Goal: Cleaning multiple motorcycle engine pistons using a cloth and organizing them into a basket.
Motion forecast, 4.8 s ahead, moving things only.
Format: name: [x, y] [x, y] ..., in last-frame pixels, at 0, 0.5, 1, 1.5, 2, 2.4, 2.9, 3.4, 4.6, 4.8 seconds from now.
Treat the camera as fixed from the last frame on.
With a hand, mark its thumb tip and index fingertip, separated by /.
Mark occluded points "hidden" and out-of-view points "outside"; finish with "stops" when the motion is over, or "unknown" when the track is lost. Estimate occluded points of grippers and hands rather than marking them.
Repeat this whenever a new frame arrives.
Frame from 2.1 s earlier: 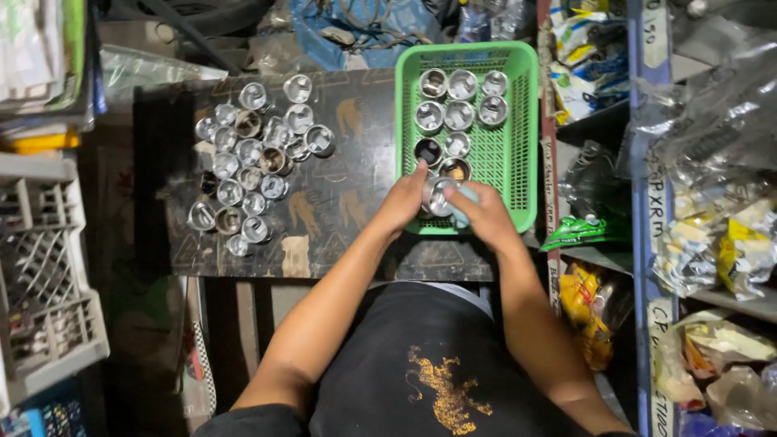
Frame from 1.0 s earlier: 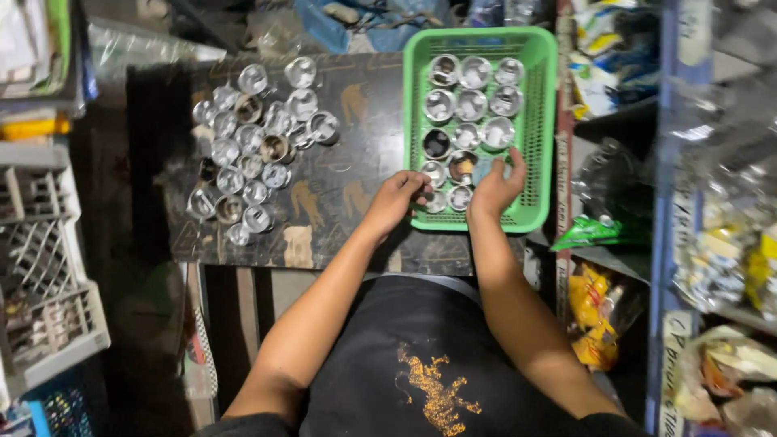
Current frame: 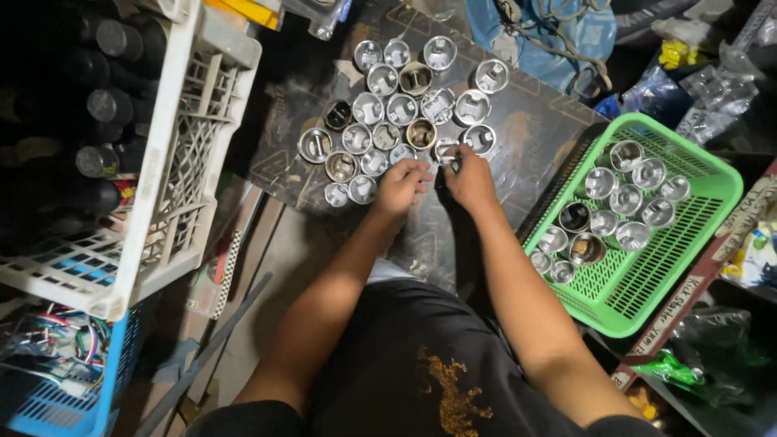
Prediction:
light blue cloth: [580, 252] [546, 235] [696, 259] [655, 317] [638, 335] [678, 345] [721, 336] [683, 369] [712, 388] [710, 390]
short silver piston: [447, 152] [524, 191] [623, 270] [646, 327] [667, 379] [704, 400] [735, 405] hidden [714, 400] [723, 414]
left hand: [421, 169]/[427, 167] [506, 172]/[517, 151] [585, 215]/[615, 235] [616, 278]/[622, 263] [675, 349]/[667, 333] [701, 388]/[717, 363] [696, 391]/[710, 337] [699, 431]/[732, 367] [658, 358]/[663, 310] [660, 373]/[673, 324]
right hand: [447, 170]/[449, 157] [553, 203]/[546, 177] [700, 273]/[728, 248] [640, 317]/[665, 298] [628, 313]/[658, 304] [649, 326]/[667, 341] [686, 323]/[709, 304] [671, 373]/[679, 334] [718, 414]/[699, 330] [652, 401]/[653, 369]

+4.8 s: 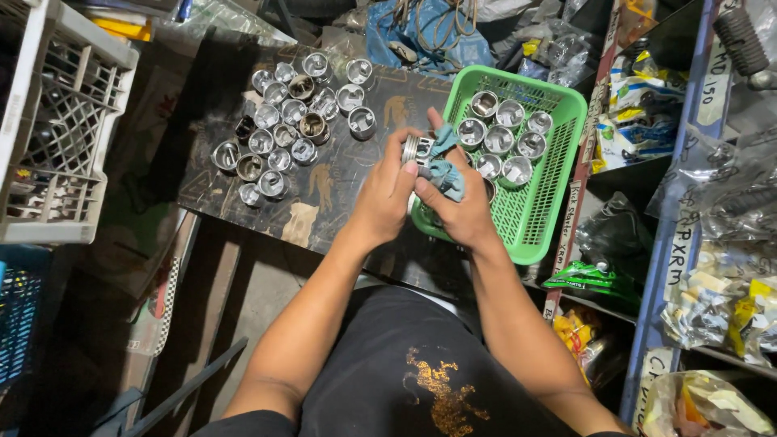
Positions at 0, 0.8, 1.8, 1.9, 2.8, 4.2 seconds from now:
light blue cloth: [444, 166] [447, 169] [453, 170] [459, 155] [442, 169] [448, 158]
short silver piston: [418, 151] [416, 147] [434, 169] [436, 171] hidden hidden
left hand: [411, 168]/[419, 135] [411, 165]/[418, 128] [428, 164]/[430, 177] [444, 171]/[431, 171] [425, 156]/[418, 174] [447, 166]/[443, 157]
right hand: [403, 186]/[403, 165] [410, 173]/[427, 127] [427, 171]/[431, 155] [446, 157]/[456, 155] [426, 184]/[434, 154] [448, 165]/[434, 145]

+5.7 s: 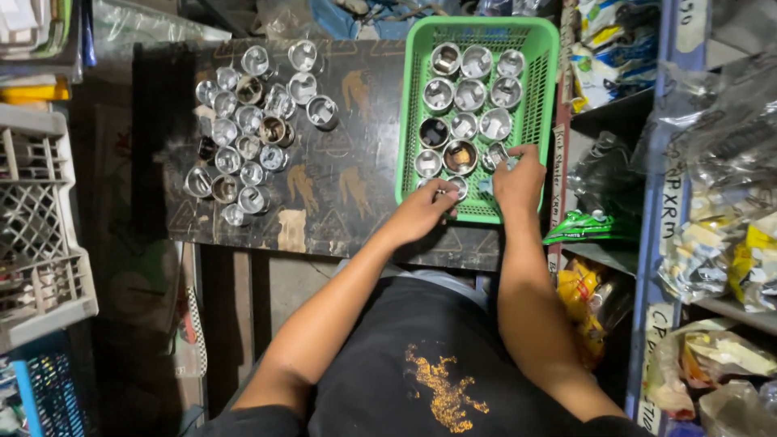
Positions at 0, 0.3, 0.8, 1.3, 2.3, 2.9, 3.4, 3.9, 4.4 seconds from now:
light blue cloth: [486, 187] [439, 180] [382, 170] [323, 160] hidden hidden [431, 193] [403, 175] [354, 157]
silver piston: [322, 112] [322, 112] [322, 112] [306, 140] [388, 173] [398, 179] [400, 182] [378, 170] [338, 167]
left hand: [455, 197]/[457, 194] [409, 179]/[411, 175] [309, 163]/[312, 159] [271, 127]/[288, 127] [347, 167]/[374, 149] [361, 171]/[396, 158] [366, 170]/[404, 160] [391, 191]/[365, 145] [338, 179]/[330, 148]
right hand: [505, 164]/[512, 156] [444, 143]/[444, 139] [311, 148]/[310, 121] [303, 142]/[301, 136] [385, 213]/[370, 190] [379, 221]/[378, 187] [387, 226]/[420, 205] [392, 179]/[396, 122] [350, 157]/[344, 137]

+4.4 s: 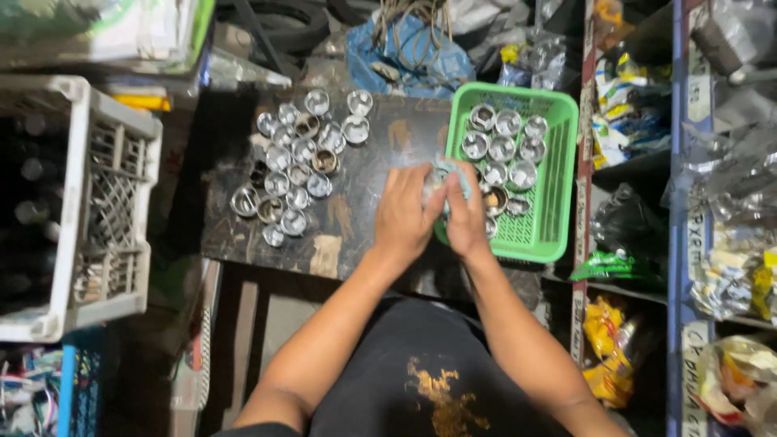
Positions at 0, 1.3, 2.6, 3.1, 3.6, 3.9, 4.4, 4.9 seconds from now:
light blue cloth: [449, 177] [386, 171] [513, 200] [574, 223] [517, 215] [484, 211] hidden hidden
silver piston: [433, 185] hidden [471, 185] [550, 213] [538, 226] [528, 232] stops
tall silver piston: [293, 221] [293, 221] [293, 221] [293, 221] [293, 221] [293, 221] [293, 221] [309, 218]
left hand: [446, 191]/[432, 167] [404, 197]/[396, 180] [499, 196]/[479, 180] [557, 188]/[531, 233] [532, 221]/[525, 224] [463, 210]/[462, 213] [323, 246]/[326, 244] [291, 250]/[294, 245]
right hand: [450, 176]/[438, 161] [369, 191]/[359, 160] [530, 194]/[517, 180] [567, 217]/[567, 203] [552, 224]/[551, 220] [477, 205]/[474, 204] [336, 237]/[325, 222] [319, 235]/[313, 219]

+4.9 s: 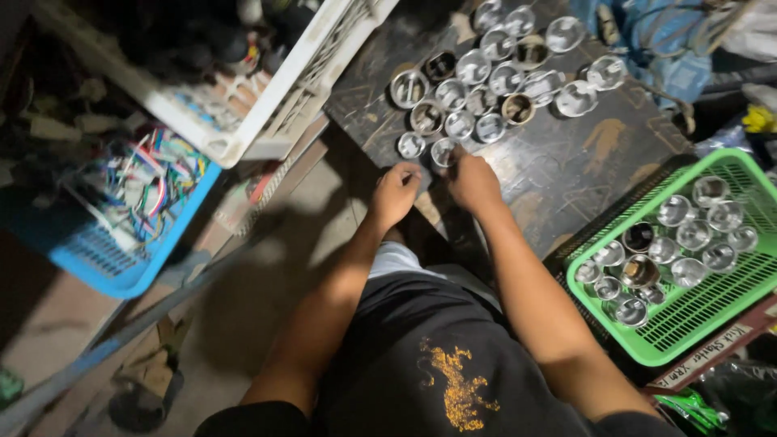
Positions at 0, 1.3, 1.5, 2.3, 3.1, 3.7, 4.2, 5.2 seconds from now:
light blue cloth: hidden [741, 303] [726, 316] [685, 307] [670, 279] [729, 291] [756, 272] [741, 288]
tall silver piston: [446, 153] [617, 243] [642, 270] [641, 261] [636, 230] [665, 220] [688, 251] [679, 250]
left hand: [419, 178]/[419, 172] [662, 224]/[665, 242] [674, 242]/[677, 256] [679, 242]/[662, 263] [667, 207]/[651, 223] [695, 263]/[696, 209] [702, 296]/[742, 255] [695, 297]/[728, 239]
right hand: [450, 181]/[452, 159] [755, 321]/outside [698, 319]/[707, 311] [636, 307]/[671, 295] [645, 266]/[642, 243] [751, 287]/[732, 261] [716, 300]/[692, 245] [709, 273]/[740, 258]

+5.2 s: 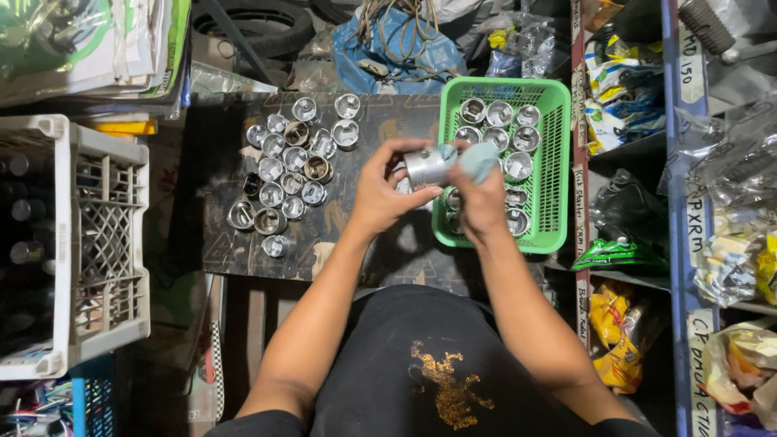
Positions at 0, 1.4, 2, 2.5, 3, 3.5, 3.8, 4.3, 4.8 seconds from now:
light blue cloth: [474, 160] [462, 161] [476, 178] [510, 174] [514, 178] [429, 202] [385, 191] [360, 192] [344, 214]
tall silver piston: [426, 168] [430, 180] [436, 182] [480, 204] [469, 191] [395, 207] [365, 219] [327, 206] [330, 189]
left hand: [443, 191]/[424, 142] [447, 201]/[413, 113] [458, 212]/[411, 120] [484, 233]/[481, 137] [479, 193]/[474, 163] [376, 176]/[395, 185] [364, 190]/[374, 203] [318, 176]/[338, 186] [316, 160]/[332, 170]
right hand: [446, 168]/[456, 144] [449, 162]/[448, 151] [459, 183]/[467, 161] [491, 179]/[489, 173] [499, 179]/[509, 165] [423, 199]/[431, 205] [376, 190]/[390, 197] [350, 191]/[365, 198] [338, 201]/[351, 215]

